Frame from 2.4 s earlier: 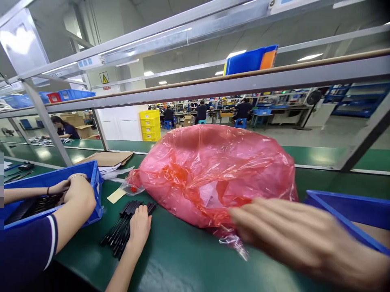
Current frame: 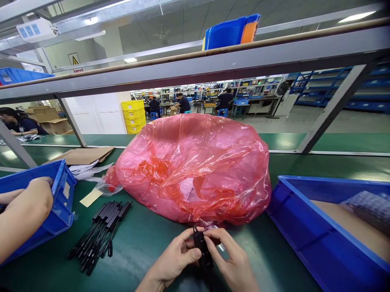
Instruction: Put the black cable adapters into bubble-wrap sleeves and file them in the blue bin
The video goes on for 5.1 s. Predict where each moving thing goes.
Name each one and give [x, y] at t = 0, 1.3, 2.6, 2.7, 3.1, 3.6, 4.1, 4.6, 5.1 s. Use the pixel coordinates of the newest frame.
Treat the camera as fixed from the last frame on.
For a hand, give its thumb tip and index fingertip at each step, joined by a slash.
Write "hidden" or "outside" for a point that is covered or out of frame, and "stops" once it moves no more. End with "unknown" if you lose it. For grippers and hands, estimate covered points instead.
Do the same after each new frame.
black cable adapter: [202, 247] [197, 241] [230, 208] [234, 208] [229, 214] [206, 262] [196, 238] [193, 235] [175, 266]
bubble-wrap sleeve: hidden hidden hidden hidden [176, 254] outside outside [149, 258] [144, 247]
left hand: [203, 253]/[204, 230] [196, 240]/[197, 223] unknown
right hand: [207, 239]/[205, 239] [217, 230]/[217, 232] [226, 224]/[216, 226] [229, 223]/[220, 226] [226, 230]/[218, 235] [205, 267]/[195, 271] [202, 252]/[198, 261] [201, 249]/[192, 256] [191, 272]/[191, 291]

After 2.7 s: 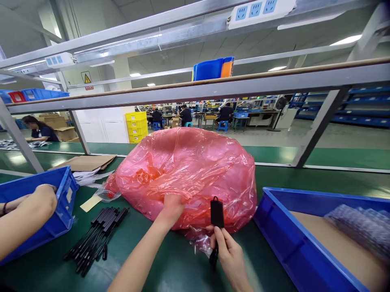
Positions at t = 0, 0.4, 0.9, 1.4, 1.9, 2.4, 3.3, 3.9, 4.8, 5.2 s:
black cable adapter: [217, 214] [213, 219] [189, 257] [183, 239] [181, 236] [165, 264] [166, 266] [176, 260] [173, 254] [171, 252]
bubble-wrap sleeve: hidden [163, 250] [167, 286] [159, 291] [142, 258] [138, 248] [144, 241] [173, 254] [170, 249] [170, 249]
right hand: [215, 229]/[208, 234] [212, 235]/[206, 242] [190, 267]/[182, 273] [189, 255]/[186, 265] [188, 252]/[182, 261] [179, 274]/outside [177, 280]/outside [183, 272]/[183, 253] [183, 265]/[176, 278] [182, 265]/[186, 284]

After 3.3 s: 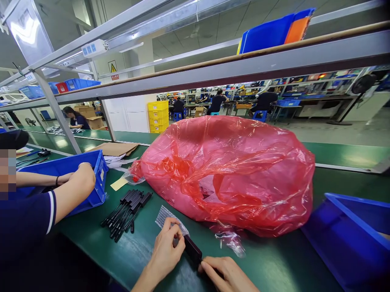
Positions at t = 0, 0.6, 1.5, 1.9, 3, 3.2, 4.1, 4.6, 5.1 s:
black cable adapter: [191, 248] [199, 245] [199, 240] stops
bubble-wrap sleeve: [170, 222] [197, 239] [197, 235] stops
black cable adapter: hidden hidden [204, 232] [207, 233] [210, 249] [210, 248] [206, 240] [240, 212] [247, 212]
left hand: [181, 236]/[182, 242] [162, 208]/[162, 208] [205, 230]/[197, 230] [211, 236]/[209, 226] [210, 255]/[212, 236] [209, 253]/[211, 236] [205, 240]/[205, 226] unknown
right hand: [201, 263]/[204, 281] [206, 257]/[205, 240] [211, 251]/[201, 261] [210, 252]/[212, 269] [218, 247]/[215, 249] [218, 247]/[216, 247] [233, 234]/[232, 237] [240, 230]/[237, 244] [244, 229]/[235, 236]

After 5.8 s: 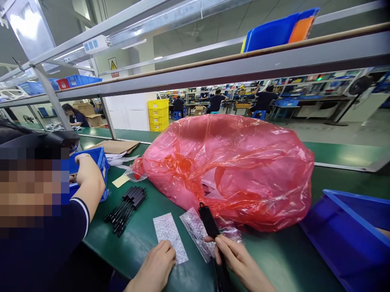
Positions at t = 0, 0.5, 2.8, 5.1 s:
black cable adapter: [199, 234] [199, 234] outside hidden
bubble-wrap sleeve: [197, 233] [197, 233] outside hidden
black cable adapter: [208, 221] [191, 247] outside hidden
bubble-wrap sleeve: [169, 237] [164, 226] outside hidden
left hand: [172, 261]/[177, 265] [173, 234]/[173, 239] [182, 200]/[182, 196] unknown
right hand: [215, 237]/[216, 261] [201, 259]/[210, 283] outside outside

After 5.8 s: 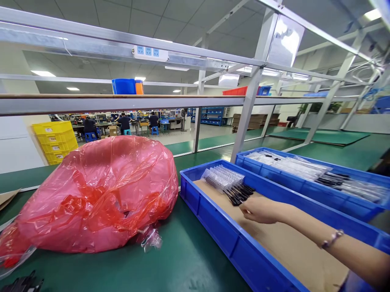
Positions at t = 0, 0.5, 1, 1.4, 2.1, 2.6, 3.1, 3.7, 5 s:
black cable adapter: hidden hidden [109, 251] [127, 245] [129, 250] [139, 255] [140, 256] [141, 255] [136, 253]
right hand: [240, 208]/[248, 211] [228, 191]/[238, 203] [153, 275]/[156, 280] [133, 260]/[133, 274] [138, 257]/[146, 271] [144, 245]/[142, 246] [144, 247]/[142, 249] [144, 245]/[143, 245] [157, 238]/[160, 241]

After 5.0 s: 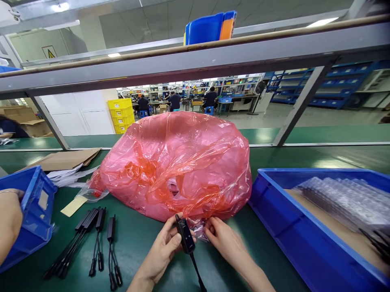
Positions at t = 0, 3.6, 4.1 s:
black cable adapter: [185, 235] hidden [248, 269]
left hand: [181, 234]/[183, 215] [163, 269]/[164, 264] [114, 234]/[114, 227]

